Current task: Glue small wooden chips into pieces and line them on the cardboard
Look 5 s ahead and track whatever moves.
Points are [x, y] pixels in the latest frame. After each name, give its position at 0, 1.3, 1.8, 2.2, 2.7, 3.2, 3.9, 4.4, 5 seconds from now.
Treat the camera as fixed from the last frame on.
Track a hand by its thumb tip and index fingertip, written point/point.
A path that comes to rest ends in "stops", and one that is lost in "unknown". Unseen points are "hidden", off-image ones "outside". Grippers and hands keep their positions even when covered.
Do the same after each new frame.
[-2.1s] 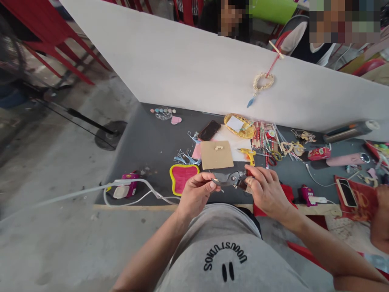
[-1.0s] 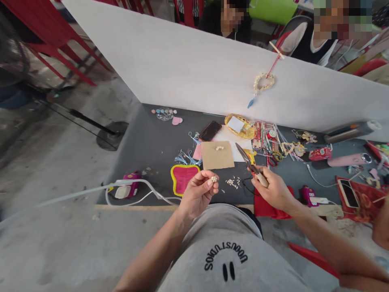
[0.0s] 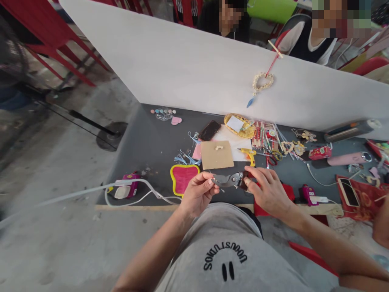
red-handled metal shears: [237, 179] [267, 155] [269, 147] [270, 148] [271, 153] stops
small glued cluster of wooden chips: [215, 181] [220, 171] [223, 161] [226, 161] [227, 162] [225, 162] [220, 161] [224, 146] [223, 145]
left hand: [213, 181]/[212, 179] [218, 173]/[217, 171] [220, 165]/[220, 165] [224, 164]/[224, 167] [225, 164]/[223, 169] [224, 165]/[225, 169] [220, 164]/[219, 170] [220, 170]/[220, 172] [215, 173]/[214, 176]
right hand: [248, 184]/[244, 181] [262, 162]/[264, 159] [267, 155]/[271, 149] [268, 153]/[269, 147] [239, 163]/[236, 156] [226, 169]/[224, 167] [220, 169]/[217, 169] [227, 150]/[226, 150] [225, 149]/[224, 149]

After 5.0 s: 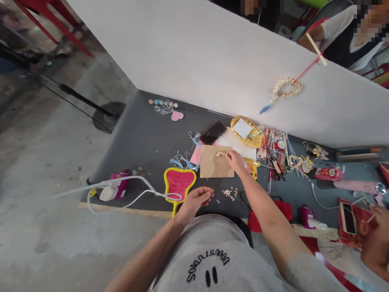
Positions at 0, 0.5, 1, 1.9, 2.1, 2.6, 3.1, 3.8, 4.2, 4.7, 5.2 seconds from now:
left hand: [214, 192]/[212, 192] [214, 193]/[212, 193] [213, 193]/[212, 193] [213, 200]/[207, 204] [211, 202]/[205, 206] [211, 212]/[207, 206] [210, 213]/[207, 206] [213, 213]/[209, 207] [210, 210]/[207, 204] [205, 204]/[203, 211] [209, 210]/[206, 205]
right hand: [227, 157]/[226, 155] [228, 157]/[227, 154] [227, 157]/[225, 155] [252, 194]/[250, 192] [247, 200]/[244, 198] [237, 195]/[237, 187] [243, 193]/[241, 188] [232, 192]/[235, 187] [246, 189]/[243, 186] [255, 177]/[259, 171] [254, 175]/[257, 172]

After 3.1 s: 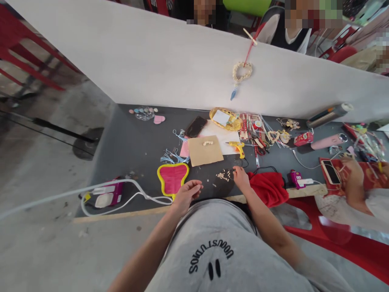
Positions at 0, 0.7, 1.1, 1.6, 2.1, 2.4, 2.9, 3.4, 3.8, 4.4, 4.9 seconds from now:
left hand: [203, 186]/[200, 184] [204, 185]/[202, 184] [202, 183]/[199, 182] [196, 178]/[197, 189] [201, 184]/[199, 184] [202, 186]/[200, 186] [204, 185]/[201, 185] [204, 186]/[202, 186] [205, 185]/[204, 185] [205, 187]/[204, 187] [209, 187]/[206, 185]
right hand: [235, 172]/[232, 169] [225, 174]/[226, 170] [236, 168]/[233, 166] [242, 156]/[244, 149] [241, 155]/[243, 152] [248, 157]/[248, 154] [226, 179]/[224, 171] [228, 177]/[224, 174] [226, 176]/[223, 176] [220, 176]/[220, 178] [220, 173]/[217, 175]

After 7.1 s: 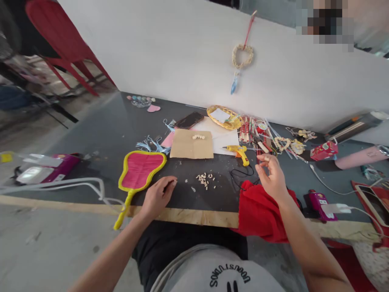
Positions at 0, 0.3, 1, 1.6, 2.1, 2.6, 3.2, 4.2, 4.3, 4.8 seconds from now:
yellow hot glue gun: [239, 152] [239, 152] [239, 152] [239, 152] [239, 152] [239, 151] [245, 145] [222, 161] stops
small wooden chip: [176, 179] [197, 179] [206, 164] [210, 167] [206, 166] [200, 160] [201, 160] [200, 156] stops
left hand: [175, 182]/[176, 181] [196, 180]/[196, 181] [208, 165]/[206, 166] [209, 168]/[210, 168] [208, 168]/[207, 168] [202, 161]/[196, 161] [202, 160]/[200, 158] stops
right hand: [257, 166]/[257, 158] [233, 180]/[230, 173] [213, 166]/[211, 159] [213, 168]/[210, 169] [218, 168]/[214, 165] [240, 158]/[243, 154] [240, 156]/[243, 150] [222, 169]/[219, 170] stops

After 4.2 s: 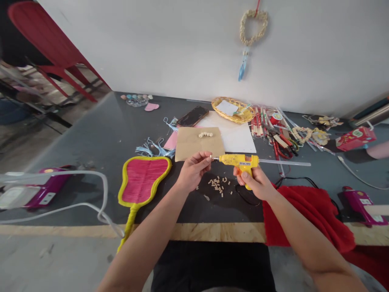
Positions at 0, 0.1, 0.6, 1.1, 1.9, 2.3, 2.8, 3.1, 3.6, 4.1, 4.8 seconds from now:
yellow hot glue gun: [241, 161] [241, 162] [240, 161] [240, 161] [240, 161] [240, 161] [240, 162] [240, 162] [262, 146] [260, 149] [261, 151]
right hand: [243, 173]/[237, 173] [241, 173]/[236, 174] [241, 173]/[236, 173] [241, 173]/[236, 176] [239, 173]/[236, 176] [239, 173]/[236, 177] [239, 174]/[236, 178] [238, 173]/[236, 177] [263, 148]/[261, 150] [265, 150]/[266, 152] [224, 180]/[223, 178]

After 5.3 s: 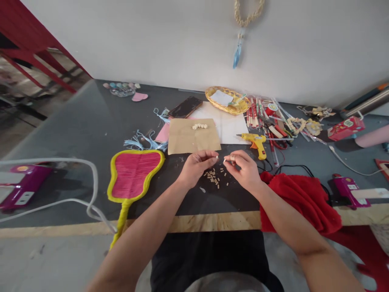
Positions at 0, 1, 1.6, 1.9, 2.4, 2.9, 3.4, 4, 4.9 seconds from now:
small wooden chip: [217, 157] [221, 161] [221, 161] [221, 161] [221, 162] [218, 158] [222, 162] stops
left hand: [219, 159]/[218, 156] [222, 164]/[219, 161] [222, 164]/[219, 161] [222, 164]/[220, 161] [222, 164]/[220, 162] [219, 162]/[216, 159] [221, 164]/[221, 161] [222, 164]/[220, 162] [222, 164]/[221, 166]

